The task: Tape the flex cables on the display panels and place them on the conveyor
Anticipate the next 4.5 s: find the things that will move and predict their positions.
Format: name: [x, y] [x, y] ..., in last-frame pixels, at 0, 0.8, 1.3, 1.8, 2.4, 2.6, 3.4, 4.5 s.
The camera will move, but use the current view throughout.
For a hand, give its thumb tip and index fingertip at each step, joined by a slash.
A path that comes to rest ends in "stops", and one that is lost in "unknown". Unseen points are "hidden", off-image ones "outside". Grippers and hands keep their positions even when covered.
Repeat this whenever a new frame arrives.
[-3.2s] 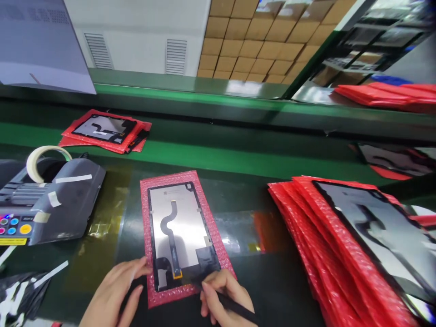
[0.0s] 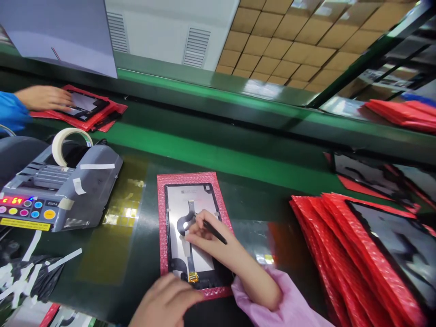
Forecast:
black tweezers: [215, 232] [214, 207] [245, 236] [245, 235] [233, 179] [233, 141] [299, 121] [321, 290]
display panel with flex cable: [194, 234] [194, 234] [194, 234] [194, 234] [204, 178] [212, 134] [171, 125] [171, 125]
red bubble-wrap sleeve: [195, 236] [195, 236] [195, 236] [201, 237] [206, 184] [212, 140] [170, 129] [170, 129]
display panel with flex cable: [369, 174] [369, 174] [369, 174] [369, 174] [369, 174] [369, 174] hidden [189, 230]
red bubble-wrap sleeve: [367, 180] [367, 180] [367, 180] [367, 180] [367, 180] [367, 180] [278, 137] [196, 246]
white tape strip: [185, 247] [179, 227] [179, 227] [179, 227] [183, 173] [194, 136] hidden hidden
right hand: [189, 235]/[204, 231] [201, 200]/[207, 205] [231, 227]/[247, 233] [234, 225]/[246, 234] [217, 171]/[229, 175] [224, 138]/[227, 139] [298, 125]/[299, 119] [296, 264]/[290, 274]

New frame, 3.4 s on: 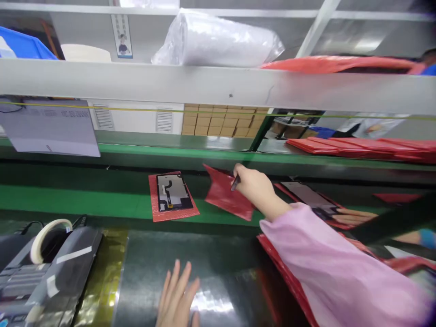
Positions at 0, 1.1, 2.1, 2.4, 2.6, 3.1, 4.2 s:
black tweezers: [236, 182] outside outside outside outside outside [184, 300]
red bubble-wrap sleeve: [228, 193] outside outside stops
right hand: [237, 185]/[235, 180] outside outside outside outside outside [158, 306]/[179, 298]

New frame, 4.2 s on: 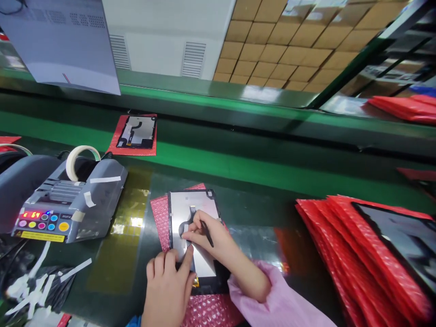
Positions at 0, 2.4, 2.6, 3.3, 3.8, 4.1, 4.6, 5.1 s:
black tweezers: [206, 233] [244, 266] [252, 276] hidden outside outside outside outside
short white tape strip: hidden hidden hidden hidden [395, 236] [418, 246] outside outside
right hand: [182, 233]/[201, 231] [240, 254]/[231, 260] [252, 276]/[244, 278] unknown

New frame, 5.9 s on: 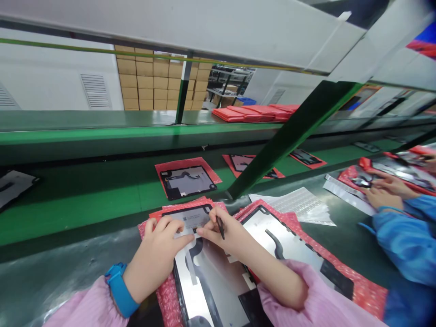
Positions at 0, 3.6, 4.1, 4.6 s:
black tweezers: [220, 226] outside hidden hidden
short white tape strip: [198, 233] [190, 246] stops
right hand: [196, 229]/[216, 224] outside unknown

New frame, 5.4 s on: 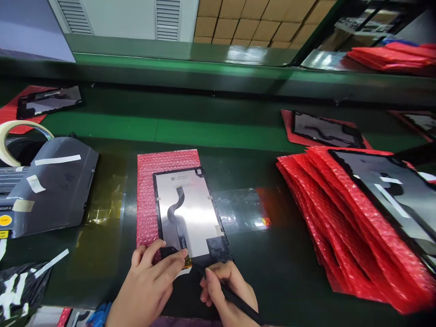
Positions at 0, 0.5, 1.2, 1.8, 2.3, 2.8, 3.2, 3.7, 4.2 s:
black tweezers: [232, 296] [233, 296] [234, 297] [233, 297] [214, 282] [246, 261] [194, 211] [186, 212] [204, 201]
white tape strip: [184, 272] [186, 270] [188, 271] [193, 270] [167, 260] [206, 262] [176, 225] [170, 216] [170, 216]
left hand: [163, 269]/[186, 261] [163, 267]/[186, 260] [164, 268]/[185, 263] [162, 270]/[187, 265] [148, 280]/[174, 268] [185, 311]/[207, 279] [153, 260]/[175, 242] [152, 254]/[174, 229] [164, 263]/[170, 237]
right hand: [208, 271]/[211, 288] [210, 272]/[214, 290] [207, 271]/[213, 289] [207, 271]/[211, 287] [200, 301]/[200, 293] [204, 262]/[233, 259] [172, 218]/[190, 213] [171, 217]/[185, 208] [190, 199]/[202, 196]

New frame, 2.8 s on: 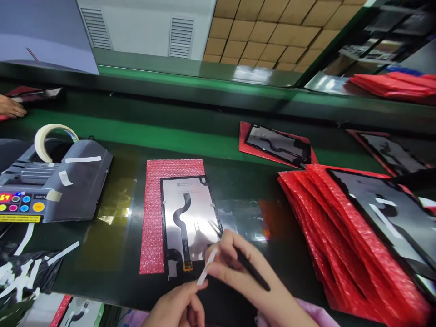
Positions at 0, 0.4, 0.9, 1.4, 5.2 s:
black tweezers: [245, 263] [199, 215] [191, 216] [208, 207] [302, 216]
white tape strip: [207, 267] [180, 228] [174, 220] [174, 220] hidden
left hand: [184, 313]/[207, 282] [158, 258]/[179, 243] [156, 253]/[178, 232] [167, 263]/[175, 238] unknown
right hand: [206, 260]/[233, 261] [178, 220]/[195, 217] [176, 220]/[190, 212] [195, 204]/[207, 202] [289, 201]/[278, 211]

